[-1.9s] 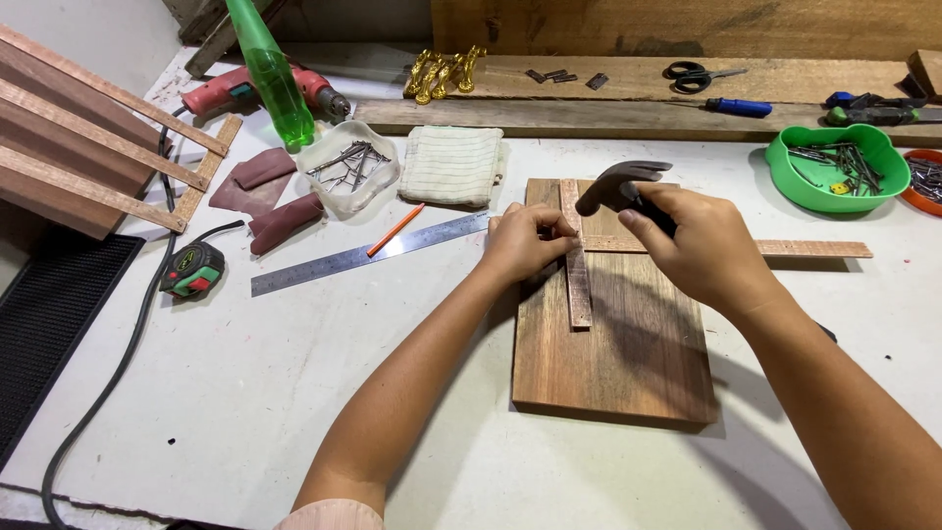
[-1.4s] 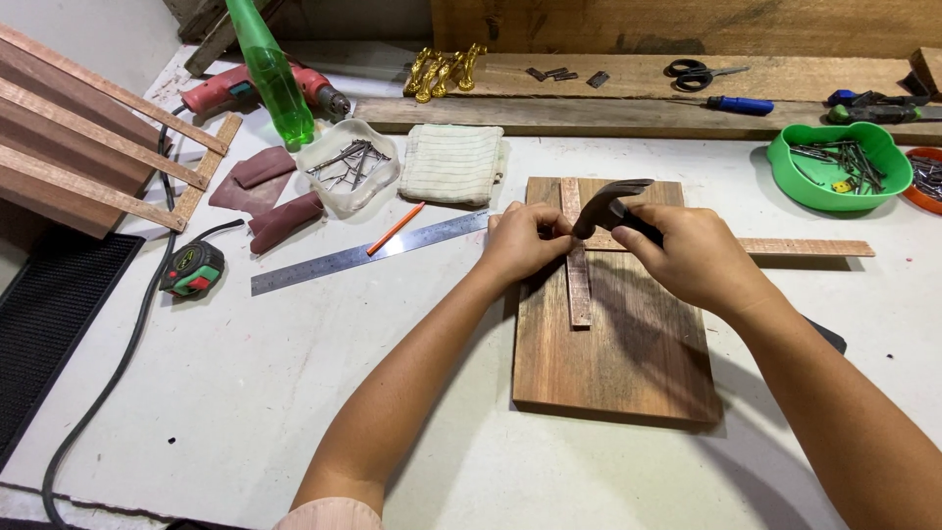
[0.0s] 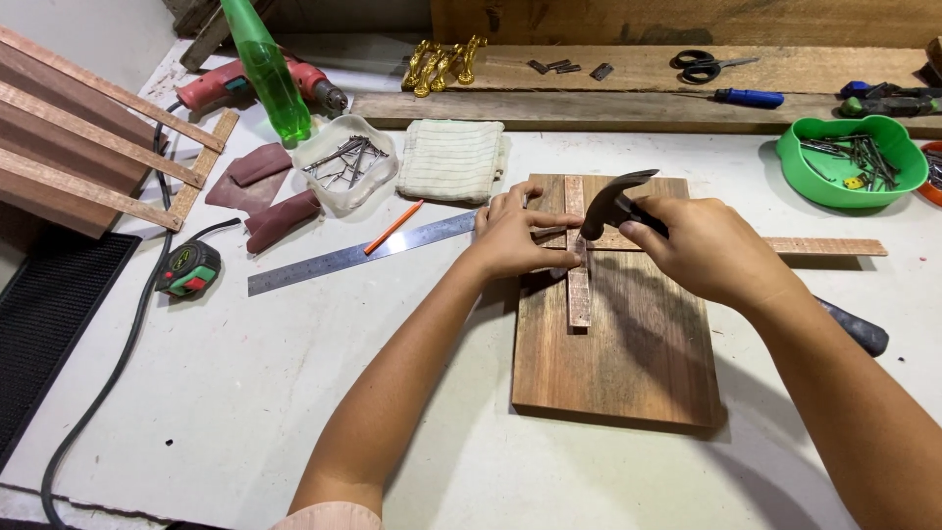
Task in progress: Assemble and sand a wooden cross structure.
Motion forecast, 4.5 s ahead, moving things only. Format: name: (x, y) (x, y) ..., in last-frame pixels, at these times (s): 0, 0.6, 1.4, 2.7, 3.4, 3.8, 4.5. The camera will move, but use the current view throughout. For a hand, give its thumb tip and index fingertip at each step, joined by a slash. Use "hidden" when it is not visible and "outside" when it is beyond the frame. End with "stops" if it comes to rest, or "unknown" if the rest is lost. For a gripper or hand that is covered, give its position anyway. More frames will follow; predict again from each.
black claw hammer: (642, 216) (660, 195) (664, 189) (634, 224) (610, 214) (567, 215) (581, 208)
wooden cross of two slats: (577, 244) (577, 242) (576, 240) (574, 244) (553, 228) (520, 237) (526, 235)
left hand: (579, 274)/(576, 226) (579, 274)/(576, 225) (577, 273)/(575, 224) (544, 253)/(544, 236) (528, 231)/(528, 216) (497, 236)/(497, 228) (520, 238)/(518, 237)
right hand: (625, 230)/(640, 227) (637, 205)/(646, 194) (646, 202)/(652, 200) (622, 257)/(629, 233) (593, 239)/(612, 229) (555, 239)/(570, 217) (558, 233)/(578, 210)

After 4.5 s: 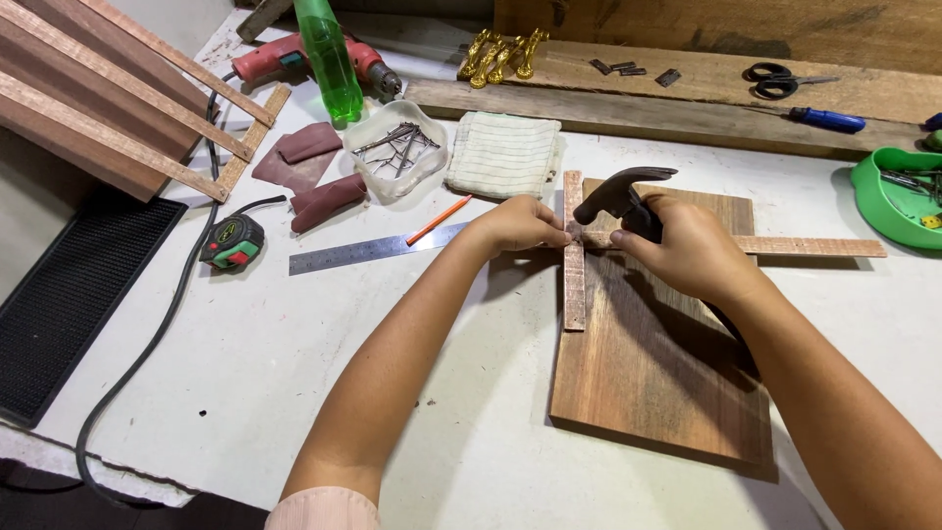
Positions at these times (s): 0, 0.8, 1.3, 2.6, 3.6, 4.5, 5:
black claw hammer: (640, 218) (632, 234) (627, 232) (619, 226) (619, 230) (939, 312) outside
wooden cross of two slats: (574, 240) (577, 243) (572, 242) (573, 241) (576, 242) (607, 251) (607, 251)
left hand: (568, 242)/(565, 241) (567, 237)/(565, 222) (565, 236)/(564, 223) (563, 250)/(565, 221) (566, 247)/(566, 223) (893, 299)/(889, 278) outside
right hand: (615, 242)/(635, 220) (620, 245)/(630, 230) (614, 243)/(632, 222) (611, 245)/(628, 230) (609, 247)/(622, 239) (904, 317)/(923, 293) outside

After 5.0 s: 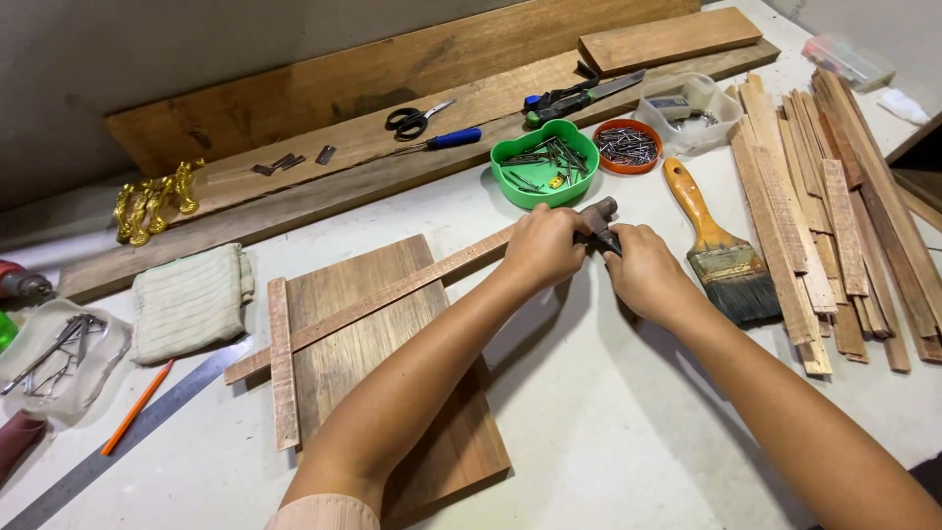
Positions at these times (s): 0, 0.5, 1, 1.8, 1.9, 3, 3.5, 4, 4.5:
black claw hammer: (611, 241) (613, 231) (512, 249) (512, 249) (512, 249) (512, 249) hidden hidden hidden
wooden cross of two slats: (281, 347) (281, 347) (281, 347) (270, 346) (272, 348) (286, 356) (294, 368) stops
steel ruler: (118, 446) (118, 446) (118, 446) (118, 446) (118, 446) (118, 446) (118, 446) (118, 446) (157, 410)
left hand: (576, 247)/(588, 236) (576, 244)/(589, 231) (472, 251)/(481, 239) (264, 377)/(258, 334) (266, 378)/(260, 334) (284, 377)/(275, 343) (157, 410)/(148, 381) (105, 458)/(112, 396) (114, 460)/(89, 382)
right hand: (608, 255)/(614, 232) (606, 249)/(618, 209) (473, 251)/(468, 220) (302, 346)/(291, 324) (304, 343)/(293, 324) (313, 359)/(301, 334) (183, 390)/(167, 383) (144, 418)/(131, 400) (168, 419)/(128, 379)

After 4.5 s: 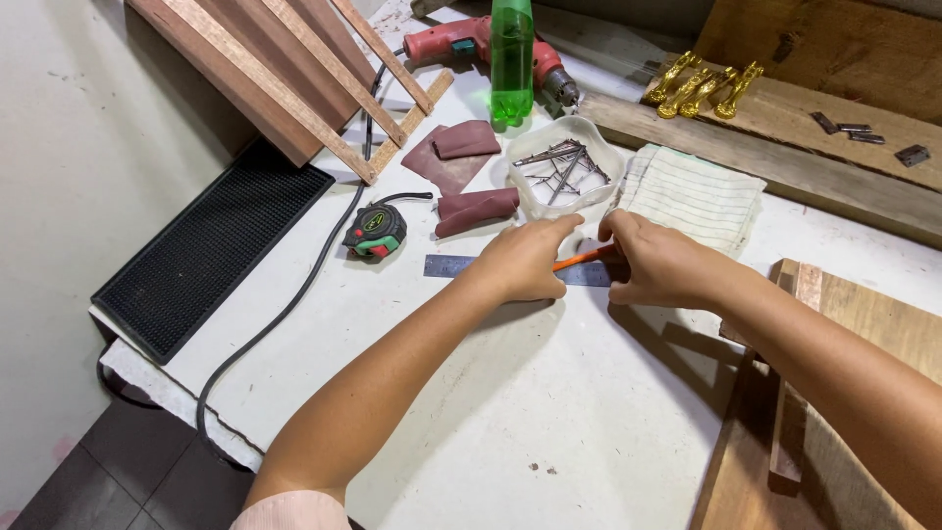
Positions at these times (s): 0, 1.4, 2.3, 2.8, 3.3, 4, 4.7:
wooden cross of two slats: (793, 383) (793, 383) (804, 371) (805, 373) (806, 371) (860, 344) (920, 316)
steel ruler: (589, 274) outside outside outside outside outside outside
left hand: (553, 290)/(577, 215) (689, 294)/(698, 288) (715, 326)/(721, 320) (716, 336)/(722, 328) (724, 349)/(718, 336) (759, 309)/(765, 293) (795, 284)/(808, 265)
right hand: (611, 296)/(607, 237) (838, 370)/(831, 315) (832, 404)/(807, 348) (823, 396)/(796, 345) (822, 400)/(797, 348) (868, 385)/(898, 334) (915, 356)/outside

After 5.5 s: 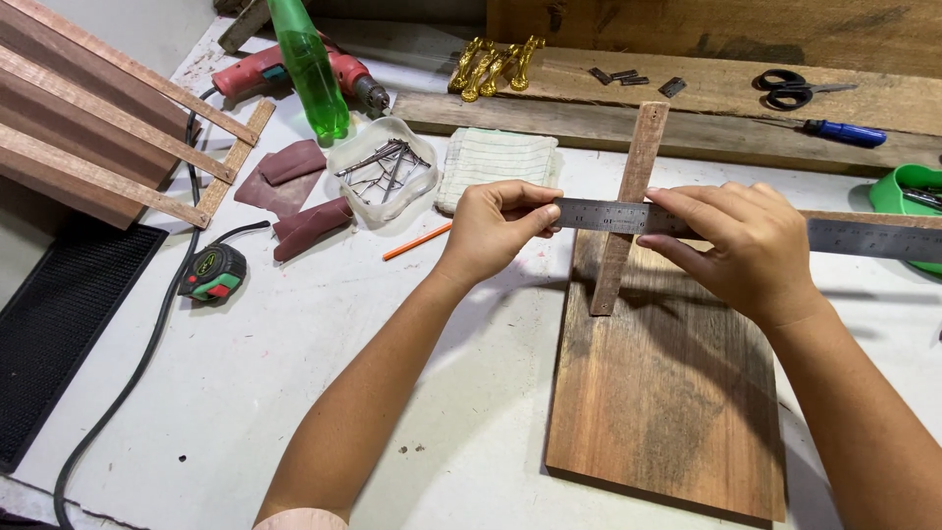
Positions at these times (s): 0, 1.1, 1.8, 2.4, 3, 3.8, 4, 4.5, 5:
wooden cross of two slats: (627, 213) (624, 213) (582, 268) (584, 272) (575, 262) (501, 242) (471, 283) (451, 275) (456, 272)
steel ruler: (810, 233) (808, 228) (721, 256) (786, 270) outside outside (932, 335) (915, 330) (922, 338)
left hand: (555, 211)/(560, 197) (550, 214)/(555, 198) (518, 248)/(521, 240) (579, 238)/(579, 226) (731, 267)/(757, 256) (665, 295)/(661, 279) (645, 296)/(638, 282) (667, 311)/(687, 275) (668, 308)/(671, 295)
right hand: (644, 237)/(654, 196) (637, 239)/(647, 197) (595, 275)/(594, 232) (656, 284)/(640, 242) (849, 330)/(838, 282) (787, 340)/(774, 302) (764, 332)/(761, 294) (750, 333)/(741, 298) (773, 345)/(768, 308)

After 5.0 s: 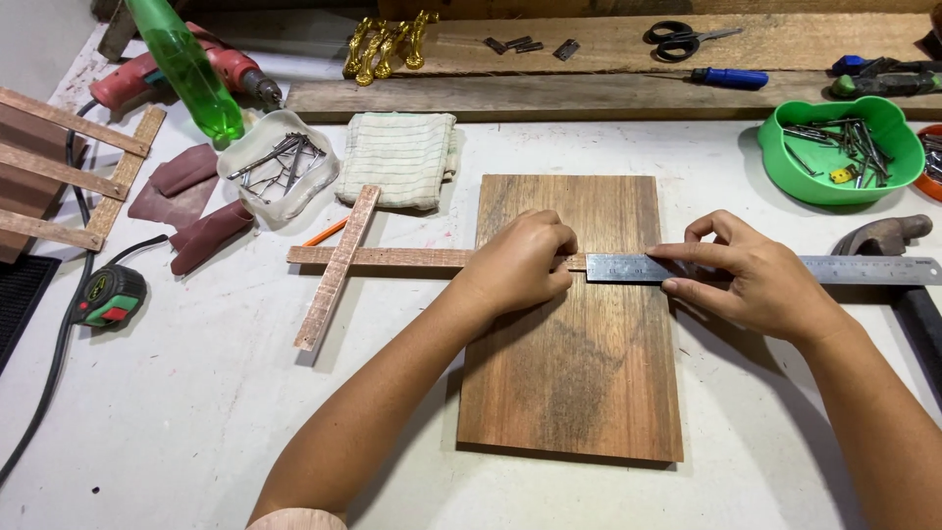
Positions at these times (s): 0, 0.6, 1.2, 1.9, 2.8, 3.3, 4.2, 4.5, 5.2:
steel ruler: (780, 269) (770, 266) (767, 262) (764, 258) (767, 264) (770, 266) (748, 265) (748, 265) hidden
left hand: (561, 267)/(565, 255) (574, 261)/(570, 252) (583, 264)/(583, 259) (574, 263)/(578, 260) (580, 259)/(580, 256) (577, 255)/(575, 259) (481, 229)/(479, 229) (337, 199)/(338, 199) (301, 210)/(303, 204)
right hand: (658, 292)/(654, 257) (658, 289)/(654, 254) (655, 283)/(651, 250) (653, 285)/(646, 249) (654, 279)/(648, 247) (657, 283)/(644, 245) (543, 244)/(529, 221) (381, 204)/(371, 189) (332, 208)/(336, 189)

